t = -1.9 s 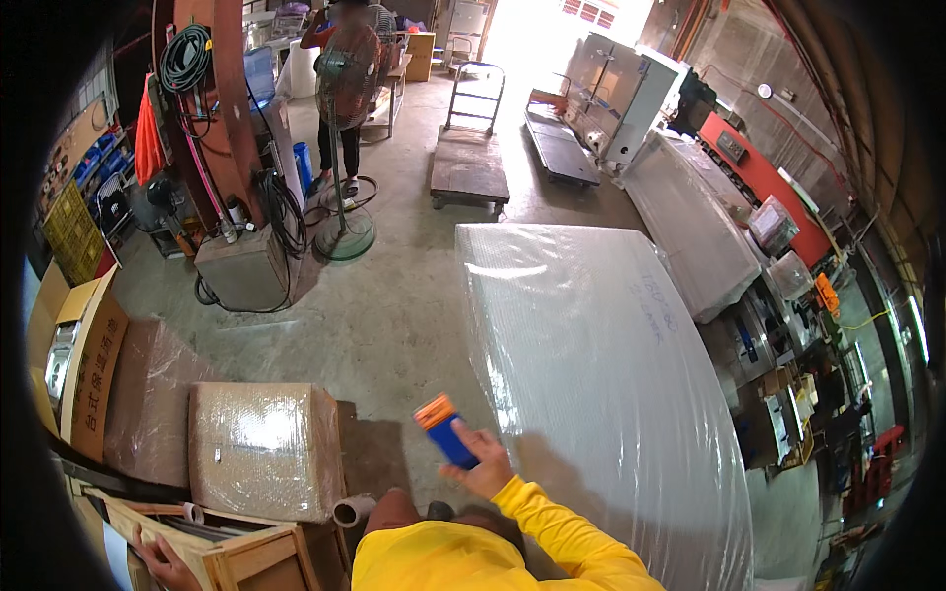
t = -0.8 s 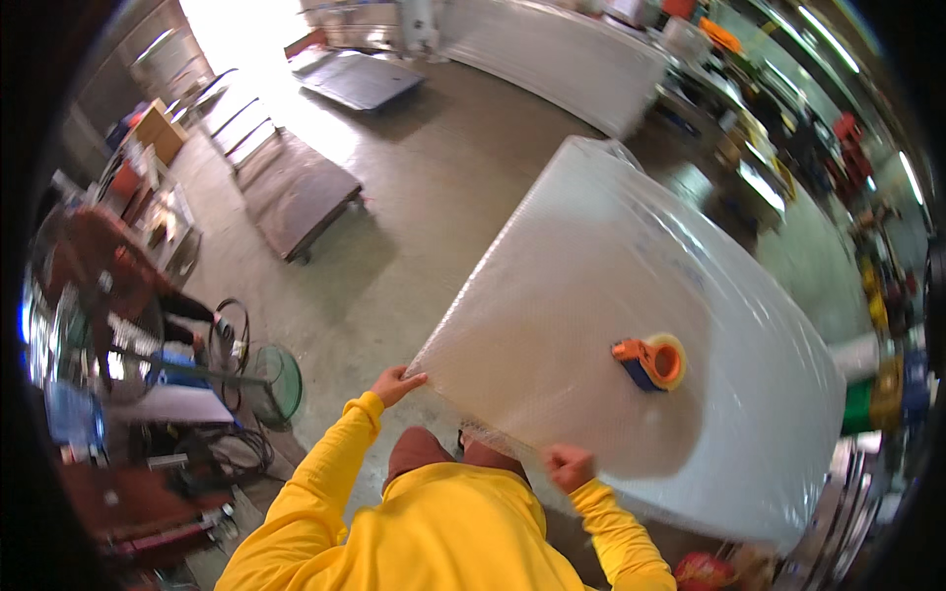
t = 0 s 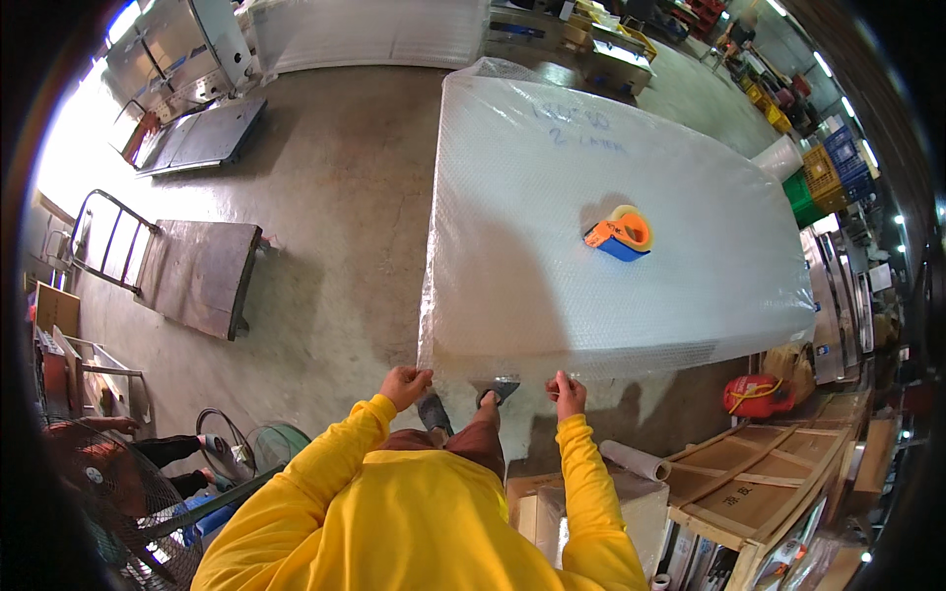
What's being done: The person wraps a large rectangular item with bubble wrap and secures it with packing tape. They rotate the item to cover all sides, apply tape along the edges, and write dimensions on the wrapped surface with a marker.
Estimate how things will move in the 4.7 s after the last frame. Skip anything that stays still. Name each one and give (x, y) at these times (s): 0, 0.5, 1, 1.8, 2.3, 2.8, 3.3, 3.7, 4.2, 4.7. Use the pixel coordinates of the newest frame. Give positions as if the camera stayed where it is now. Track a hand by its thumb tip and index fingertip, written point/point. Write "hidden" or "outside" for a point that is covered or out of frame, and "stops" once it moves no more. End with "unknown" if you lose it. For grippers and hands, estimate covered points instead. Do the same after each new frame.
large bubble wrap sheet: (606, 236) (613, 222) (613, 236) (609, 226) (609, 226) (609, 226) (609, 226) (772, 256) (765, 256) (706, 236)
left hand: (429, 373)/(427, 385) (430, 344)/(424, 343) (424, 374)/(427, 378) (391, 395)/(386, 407) (622, 391)/(607, 386) (741, 352)/(733, 351) (789, 343)/(783, 342) (787, 332)/(782, 329) (777, 327)/(766, 298) (775, 332)/(765, 323)
right hand: (562, 371)/(554, 385) (522, 364)/(519, 363) (506, 379)/(498, 387) (515, 397)/(518, 401) (657, 418)/(653, 419) (750, 384)/(741, 390) (792, 343)/(789, 353) (787, 338)/(781, 344) (787, 343)/(781, 348) (787, 293)/(797, 283)

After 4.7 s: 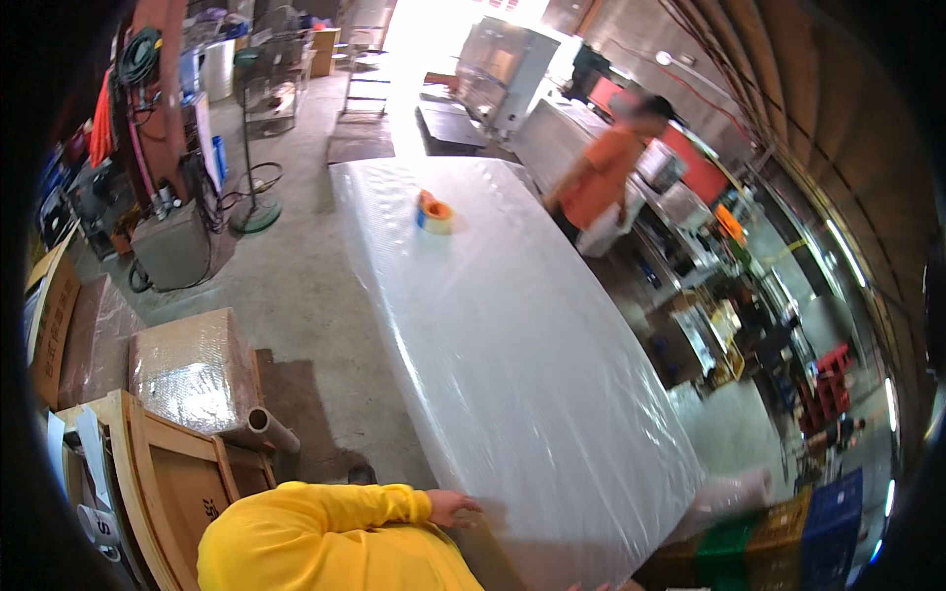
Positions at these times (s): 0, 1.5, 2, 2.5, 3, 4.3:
orange and blue tape dispenser: (433, 214) (433, 214) (433, 214) (433, 214) (433, 214) (380, 160)
large bubble wrap sheet: (510, 347) (436, 196) (430, 182) (438, 208) (446, 217) (458, 183)
left hand: (472, 527)/(480, 513) (330, 198)/(338, 191) (333, 200)/(340, 201) (340, 217)/(344, 221) (336, 209)/(335, 211) (391, 160)/(386, 178)
right hand: (578, 589)/(603, 590) (342, 204)/(338, 209) (338, 190)/(334, 192) (334, 197)/(331, 203) (338, 206)/(339, 220) (367, 167)/(380, 187)

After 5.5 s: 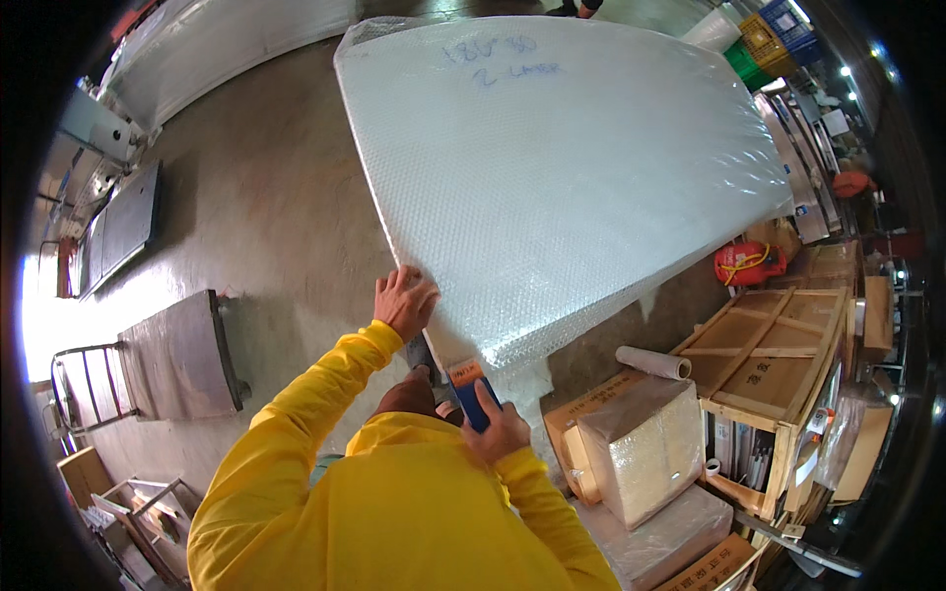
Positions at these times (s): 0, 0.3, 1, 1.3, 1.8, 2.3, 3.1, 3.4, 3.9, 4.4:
orange and blue tape dispenser: (473, 393) (478, 396) (494, 422) (500, 431) (500, 437) (500, 440) (480, 397) (454, 376) (454, 368) (454, 361)
large bubble wrap sheet: (569, 170) (571, 180) (568, 176) (570, 174) (578, 178) (574, 179) (583, 180) (585, 161) (572, 135) (611, 152)
left hand: (438, 302)/(430, 286) (429, 358)/(417, 333) (453, 351)/(430, 330) (466, 344)/(475, 342) (456, 364)/(461, 365) (464, 365)/(462, 349) (425, 349)/(444, 359) (419, 349)/(441, 352) (425, 339)/(447, 343) (411, 305)/(442, 309)
right hand: (463, 426)/(482, 382) (471, 423)/(483, 379) (487, 443)/(498, 407) (494, 452)/(506, 416) (493, 462)/(506, 423) (494, 465)/(507, 425) (474, 419)/(485, 387) (444, 390)/(458, 359) (440, 356)/(448, 333) (418, 361)/(423, 342)

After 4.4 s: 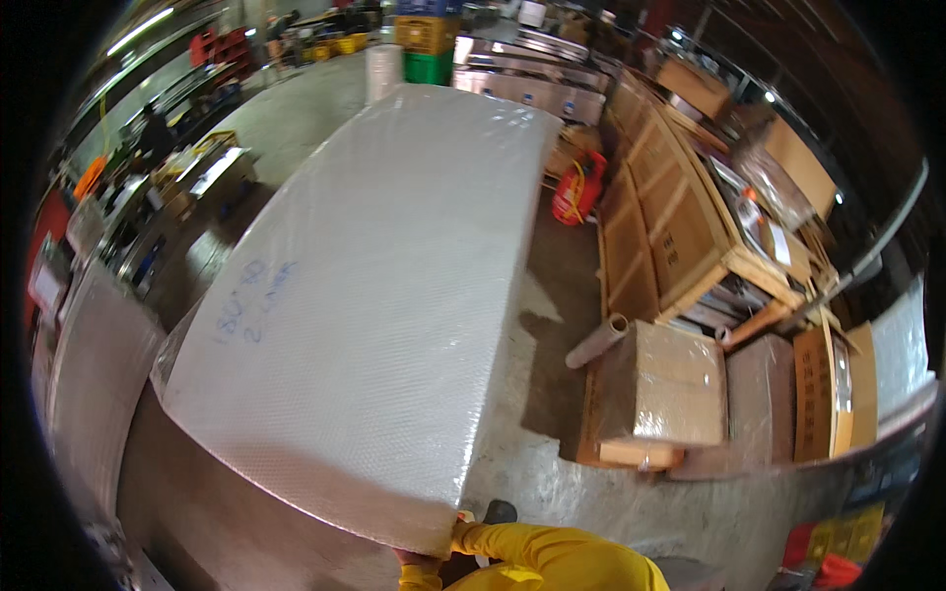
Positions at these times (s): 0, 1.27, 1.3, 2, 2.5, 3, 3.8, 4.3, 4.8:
orange and blue tape dispenser: (463, 520) (536, 412) (531, 407) (524, 400) (538, 405) (533, 434) (497, 391) (499, 392) (538, 420)
large bubble wrap sheet: (377, 288) (414, 283) (414, 283) (388, 304) (403, 296) (397, 292) (393, 288) (400, 278) (400, 278)
left hand: (385, 528)/(408, 508) (462, 399)/(456, 397) (451, 387)/(444, 384) (464, 429)/(464, 425) (469, 430)/(475, 414) (470, 445)/(481, 429) (500, 431)/(494, 421) (471, 401)/(459, 376) (471, 402)/(459, 378)
right hand: (442, 544)/(430, 529) (546, 438)/(533, 405) (539, 430)/(526, 397) (536, 419)/(519, 387) (552, 426)/(535, 395) (541, 447)/(530, 428) (512, 415)/(491, 379) (513, 414)/(493, 380) (549, 438)/(530, 409)

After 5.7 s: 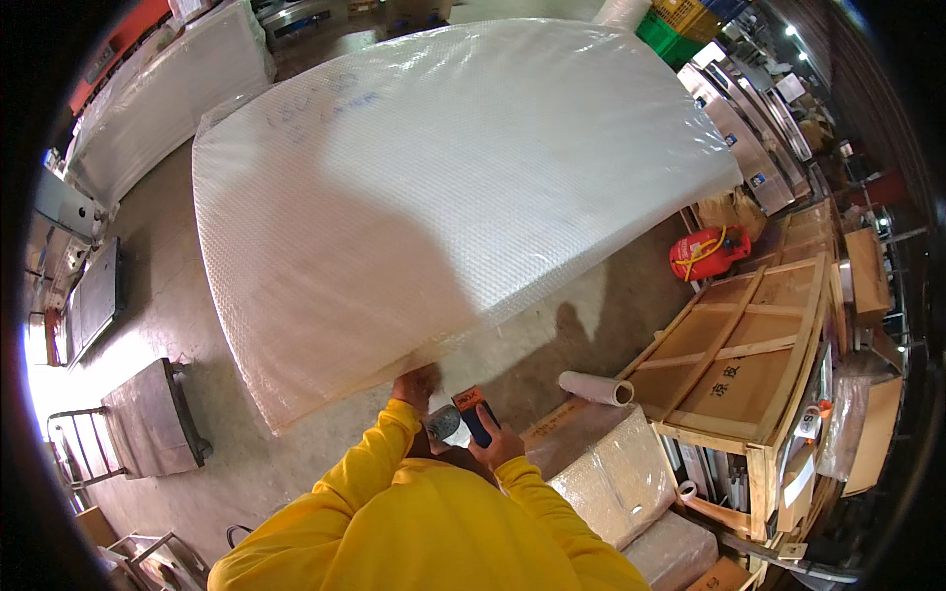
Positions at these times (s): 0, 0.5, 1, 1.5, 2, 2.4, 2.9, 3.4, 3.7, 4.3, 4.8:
orange and blue tape dispenser: (475, 415) (471, 416) (428, 369) (438, 370) (541, 389) (595, 311) (594, 286) (607, 307) (582, 313) (561, 286) (663, 279)
large bubble wrap sheet: (443, 192) (446, 194) (445, 185) (472, 175) (486, 164) (486, 164) (489, 161) (487, 177) (497, 171) (489, 152) (508, 153)
left hand: (423, 368)/(430, 362) (419, 360)/(425, 361) (403, 371)/(418, 367) (430, 340)/(414, 328) (519, 353)/(518, 368) (576, 254)/(571, 255) (573, 318)/(565, 312) (538, 286)/(547, 283) (565, 290)/(563, 283) (550, 288)/(551, 277) (629, 263)/(618, 277)
right hand: (472, 442)/(480, 404) (465, 440)/(476, 404) (424, 375)/(429, 343) (443, 391)/(441, 359) (533, 419)/(548, 383) (586, 331)/(600, 305) (592, 313)/(601, 276) (609, 336)/(613, 299) (582, 337)/(585, 304) (554, 294)/(557, 262) (657, 302)/(671, 272)

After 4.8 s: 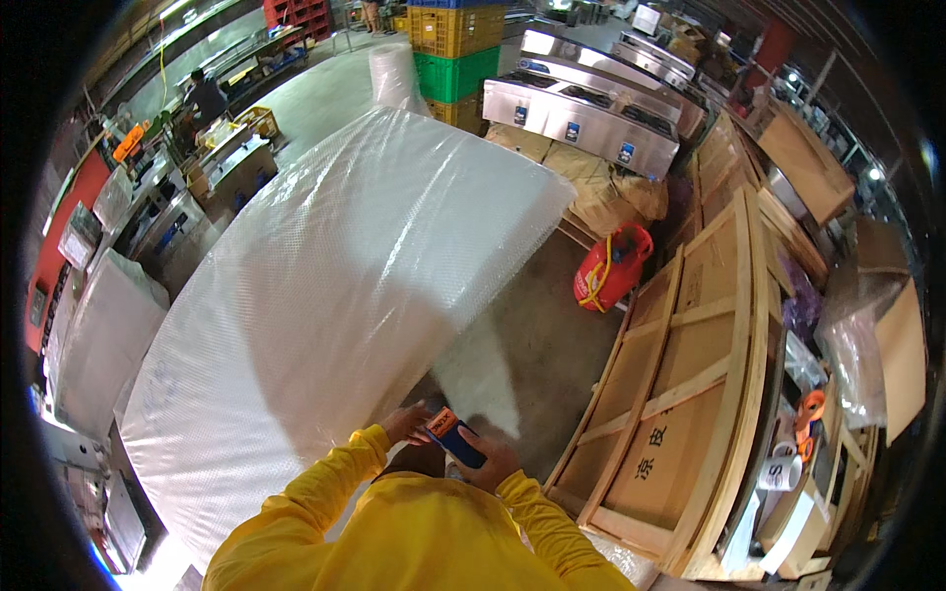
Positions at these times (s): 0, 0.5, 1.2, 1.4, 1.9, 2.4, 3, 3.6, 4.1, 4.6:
orange and blue tape dispenser: (454, 437) (473, 370) (466, 345) (474, 346) (486, 338) (482, 330) (484, 332) (506, 367) (467, 356) (493, 350)
large bubble wrap sheet: (333, 310) (333, 310) (333, 310) (333, 310) (347, 314) (350, 312) (353, 309) (348, 320) (346, 316) (351, 307)
left hand: (431, 419)/(435, 431) (449, 351)/(456, 366) (407, 293)/(393, 280) (427, 330)/(413, 329) (451, 366)/(453, 357) (444, 363)/(449, 359) (444, 365)/(458, 353) (434, 367)/(447, 355) (424, 377)/(436, 359) (435, 356)/(439, 343)
right hand: (458, 464)/(461, 425) (479, 400)/(478, 357) (475, 369)/(467, 333) (482, 368)/(472, 333) (496, 361)/(488, 327) (491, 350)/(487, 319) (492, 353)/(489, 319) (511, 387)/(502, 356) (466, 375)/(458, 342) (504, 369)/(495, 349)

